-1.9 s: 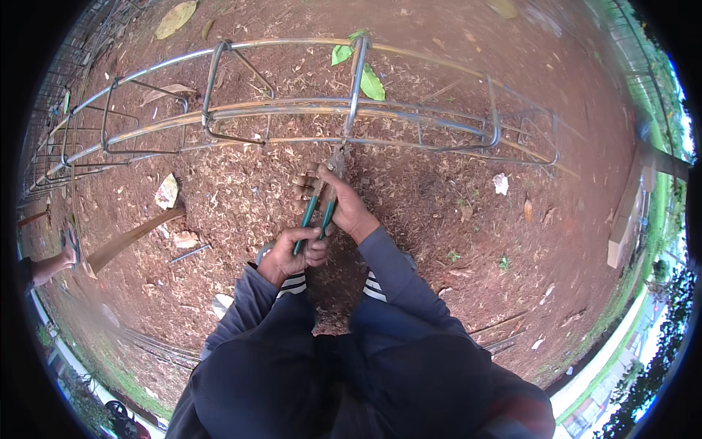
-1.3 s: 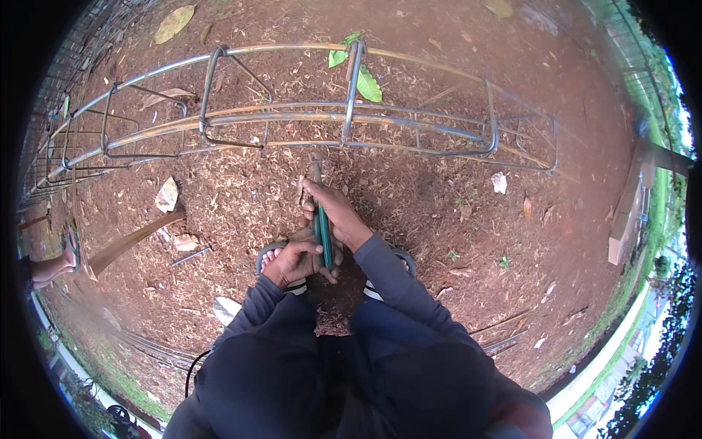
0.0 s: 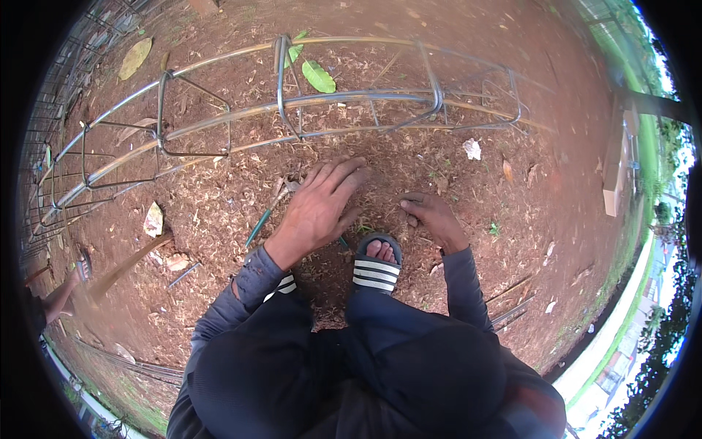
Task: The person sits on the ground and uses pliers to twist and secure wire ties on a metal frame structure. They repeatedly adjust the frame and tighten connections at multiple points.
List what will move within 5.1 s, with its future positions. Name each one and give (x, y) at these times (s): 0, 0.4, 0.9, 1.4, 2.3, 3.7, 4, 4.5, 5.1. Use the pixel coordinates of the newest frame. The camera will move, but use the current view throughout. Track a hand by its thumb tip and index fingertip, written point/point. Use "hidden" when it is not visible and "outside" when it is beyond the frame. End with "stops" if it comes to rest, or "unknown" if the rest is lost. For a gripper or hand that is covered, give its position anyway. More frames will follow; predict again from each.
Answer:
bundle of thin tie wire: (410, 213) (370, 226) (350, 223) (324, 214) (329, 225) (295, 168) (296, 158) (295, 155) (279, 149)
left hand: (354, 202)/(361, 171) (354, 243)/(372, 212) (347, 234)/(350, 230) (315, 191)/(333, 180) (327, 226)/(349, 225) (293, 180)/(292, 160) (291, 181)/(289, 173) (294, 178)/(294, 166) (266, 192)/(272, 165)
right hand: (404, 202)/(399, 199) (383, 227)/(374, 224) (384, 232)/(378, 227) (388, 214)/(384, 207) (401, 191)/(379, 187) (294, 123)/(294, 93) (284, 134)/(298, 82) (290, 119)/(289, 34) (291, 124)/(294, 61)

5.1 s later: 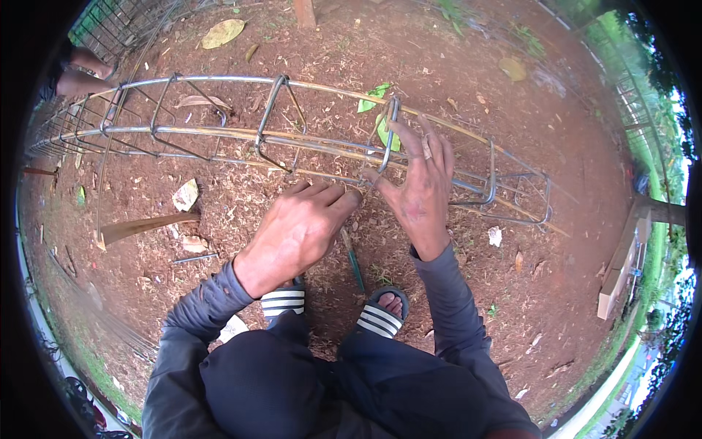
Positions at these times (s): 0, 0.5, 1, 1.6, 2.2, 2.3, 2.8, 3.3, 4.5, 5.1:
green-handled pliers: (344, 244) (344, 244) (344, 244) (344, 244) (344, 244) (344, 244) (344, 244) (344, 244) (325, 237) (315, 222)
bundle of thin tie wire: (358, 192) (365, 166) (372, 144) (348, 184) (361, 184) (357, 188) (379, 160) (429, 128) hidden hidden
left hand: (334, 224)/(348, 203) (364, 172)/(381, 154) (365, 138)/(368, 130) (331, 187)/(344, 166) (353, 198)/(366, 177) (350, 200)/(366, 175) (372, 175)/(364, 166) (440, 142)/(429, 132) (296, 248)/(290, 234) (242, 364)/(328, 331)
right hand: (367, 172)/(394, 123) (373, 173)/(391, 146) (369, 174)/(380, 166) (371, 174)/(377, 166) (378, 178)/(376, 165) (381, 178)/(374, 166) (385, 193)/(380, 176) (385, 172)/(384, 154) (344, 268)/(355, 253) (360, 325)/(369, 311)

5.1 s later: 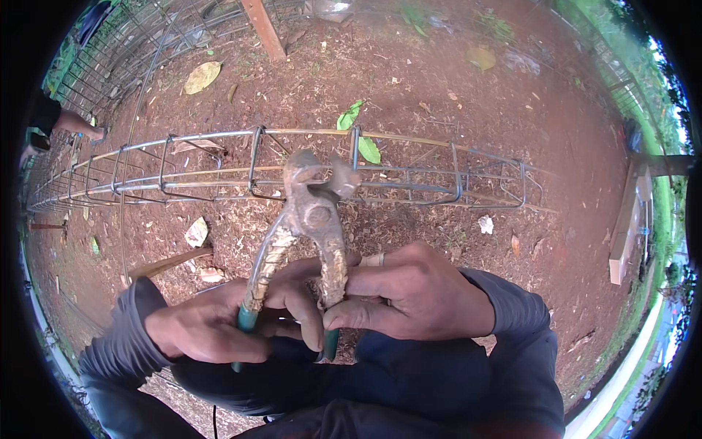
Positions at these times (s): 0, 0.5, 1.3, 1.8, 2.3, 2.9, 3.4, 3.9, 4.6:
green-handled pliers: (302, 247) (373, 270) (371, 256) (326, 242) (320, 247) (321, 256) (327, 257) (338, 253) (356, 269)
left hand: (263, 355)/(319, 323) (343, 326)/(402, 280) (371, 296)/(372, 272) (331, 268)/(318, 261) (329, 284)/(296, 256) (327, 308)/(308, 307) (338, 320)/(316, 306) (345, 298)/(349, 314) (344, 316)/(370, 334)
right hand: (340, 316)/(352, 307) (403, 201)/(401, 187) (395, 194)/(394, 189) (361, 243)/(362, 238) (318, 190)/(312, 203) (338, 255)/(306, 243) (331, 207)/(329, 236) (365, 252)/(312, 253) (369, 258)/(362, 247)

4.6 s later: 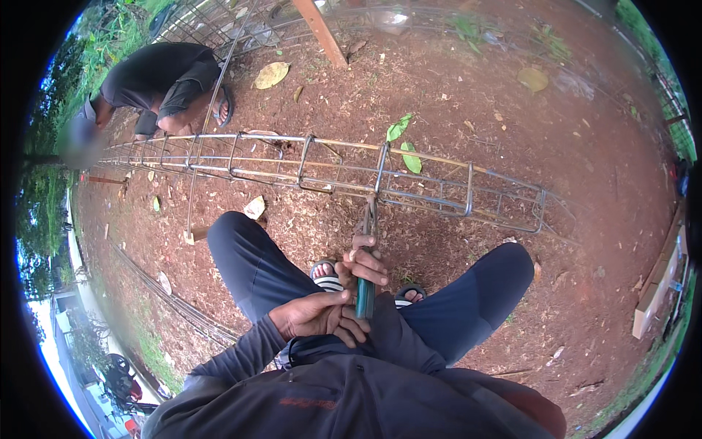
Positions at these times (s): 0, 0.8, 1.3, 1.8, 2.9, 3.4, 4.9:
green-handled pliers: (367, 258) (347, 246) (348, 263) hidden (373, 251) stops
bundle of thin tie wire: (388, 234) (391, 230) (472, 226) (419, 265) (478, 258) (490, 237) (428, 273)
left hand: (345, 290)/(367, 312) (318, 278)/(315, 274) (312, 265)/(313, 261) (370, 274)/(381, 253) (470, 272)/(464, 248) (474, 267)/(485, 236) (421, 278)/(430, 278)
right hand: (377, 251)/(371, 241) (388, 242)/(395, 225) (455, 231)/(457, 222) (423, 283)/(421, 252) (491, 256)/(493, 254) (512, 243)/(504, 236) (451, 223)/(461, 159)

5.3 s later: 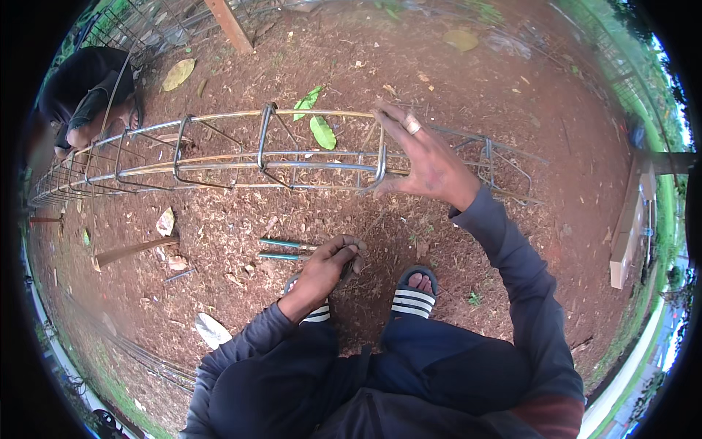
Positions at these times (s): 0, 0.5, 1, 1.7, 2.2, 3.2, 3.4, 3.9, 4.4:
bundle of thin tie wire: (353, 255) (376, 217) (373, 220) (384, 173) (343, 129) (304, 137) (311, 145) (330, 166) (341, 186)
left hand: (354, 248)/(366, 247) (377, 204)/(385, 196) (387, 222)/(377, 198) (369, 212)/(383, 185) (346, 134)/(359, 121) (297, 124)/(308, 100) (293, 150)/(315, 122) (327, 164)/(313, 165) (339, 205)/(342, 171)
right hand: (378, 190)/(382, 113) (408, 164)/(407, 152) (391, 157)/(391, 153) (391, 158)/(393, 154) (389, 170)/(388, 163) (384, 176)/(390, 176) (387, 177)/(394, 176) (381, 186)/(395, 177) (380, 176)/(389, 168)

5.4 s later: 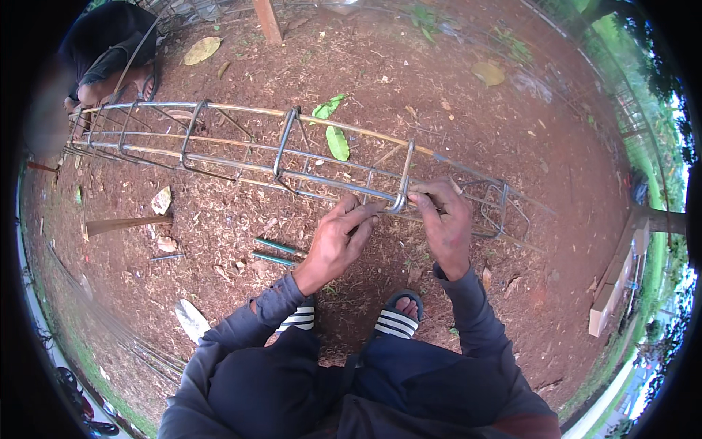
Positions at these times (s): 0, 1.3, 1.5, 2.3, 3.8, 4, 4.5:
green-handled pliers: (285, 255) (285, 255) (285, 255) (296, 256) (419, 267) (429, 272) (409, 272)
bundle of thin tie wire: (371, 211) (418, 151) hidden hidden hidden hidden hidden
left hand: (366, 221)/(381, 202) (436, 166)/(423, 165) (487, 146)/(487, 143) (297, 278)/(298, 254) (416, 319)/(445, 277) (432, 310)/(457, 273) (431, 274)/(458, 250)
right hand: (412, 196)/(415, 188) (412, 208)/(402, 193) (413, 202)/(404, 188) (428, 192)/(427, 187) (397, 245)/(389, 240) (393, 253)/(384, 249) (398, 236)/(382, 243)

